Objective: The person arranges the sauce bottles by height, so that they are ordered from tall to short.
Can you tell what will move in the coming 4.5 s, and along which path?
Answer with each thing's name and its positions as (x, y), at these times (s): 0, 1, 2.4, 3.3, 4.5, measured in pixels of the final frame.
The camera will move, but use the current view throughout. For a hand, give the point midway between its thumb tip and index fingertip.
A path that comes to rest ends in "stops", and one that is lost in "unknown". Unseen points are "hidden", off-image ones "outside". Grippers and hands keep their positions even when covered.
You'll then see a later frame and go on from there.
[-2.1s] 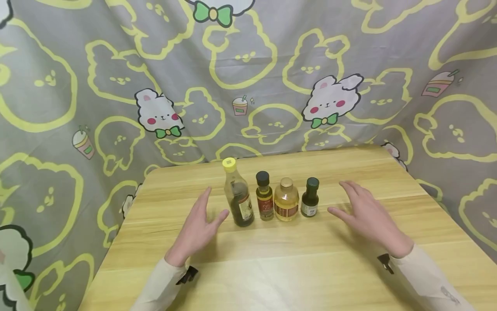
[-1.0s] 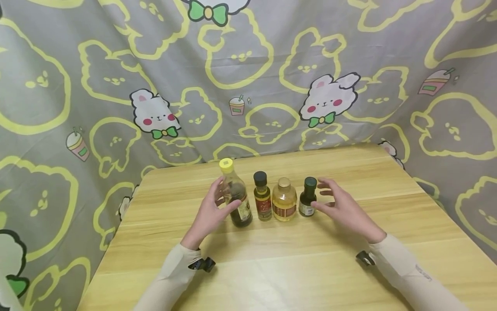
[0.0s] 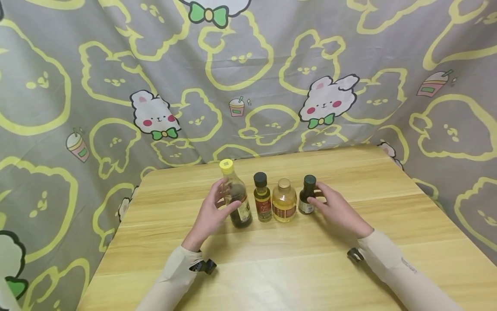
small dark green bottle with white label: (308, 196) (307, 185) (304, 173) (300, 163) (299, 157)
right hand: (308, 192) (308, 181) (306, 169) (301, 160) (301, 153)

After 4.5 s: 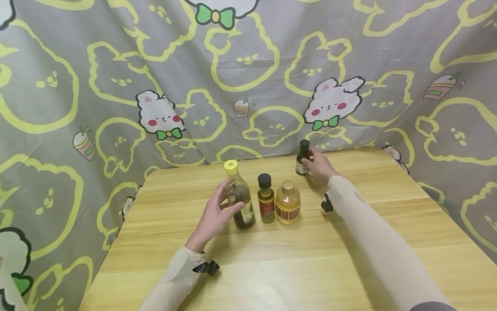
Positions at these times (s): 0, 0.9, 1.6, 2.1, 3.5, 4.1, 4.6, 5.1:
wide golden oil bottle with gold cap: (288, 204) (288, 204) (288, 204) (288, 204) (288, 204) (288, 204) (286, 199) (285, 193)
right hand: (305, 155) (312, 158) (314, 171) (309, 183) (295, 199) (294, 199) (293, 193) (290, 187)

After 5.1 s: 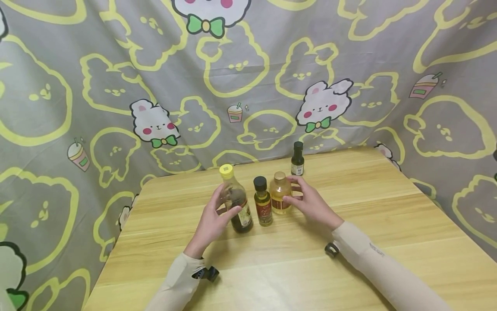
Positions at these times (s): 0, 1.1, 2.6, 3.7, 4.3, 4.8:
wide golden oil bottle with gold cap: (280, 194) (279, 184) (278, 168) (277, 165) stops
right hand: (285, 188) (284, 177) (283, 161) (281, 159) (289, 161) (287, 173)

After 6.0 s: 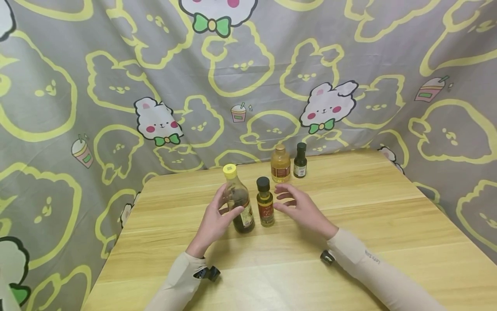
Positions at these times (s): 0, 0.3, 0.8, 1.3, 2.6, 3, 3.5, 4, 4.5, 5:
slim oil bottle with black cap and red label: (265, 203) (265, 203) (265, 203) (264, 200) (260, 179) (260, 175) (260, 171) (259, 168) stops
right hand: (274, 197) (270, 200) (267, 202) (266, 199) (262, 178) (262, 173) (261, 169) (261, 166) stops

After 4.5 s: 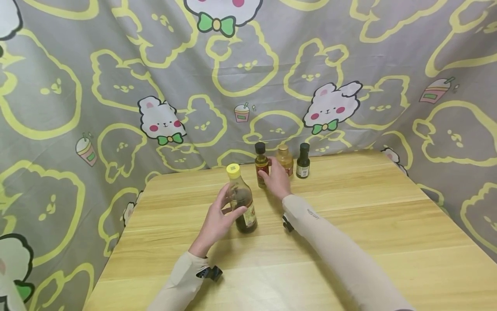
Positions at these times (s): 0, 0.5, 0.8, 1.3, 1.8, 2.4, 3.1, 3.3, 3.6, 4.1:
tall dark sauce bottle with yellow cap: (242, 201) (242, 201) (242, 201) (242, 201) (242, 200) (240, 195) (237, 180) (237, 177) (236, 171) hidden
left hand: (240, 194) (240, 194) (240, 194) (239, 195) (239, 194) (236, 189) (233, 174) (234, 170) (235, 165) unknown
right hand: (263, 164) (263, 162) (263, 163) (266, 165) (274, 172) (286, 183) (291, 191) stops

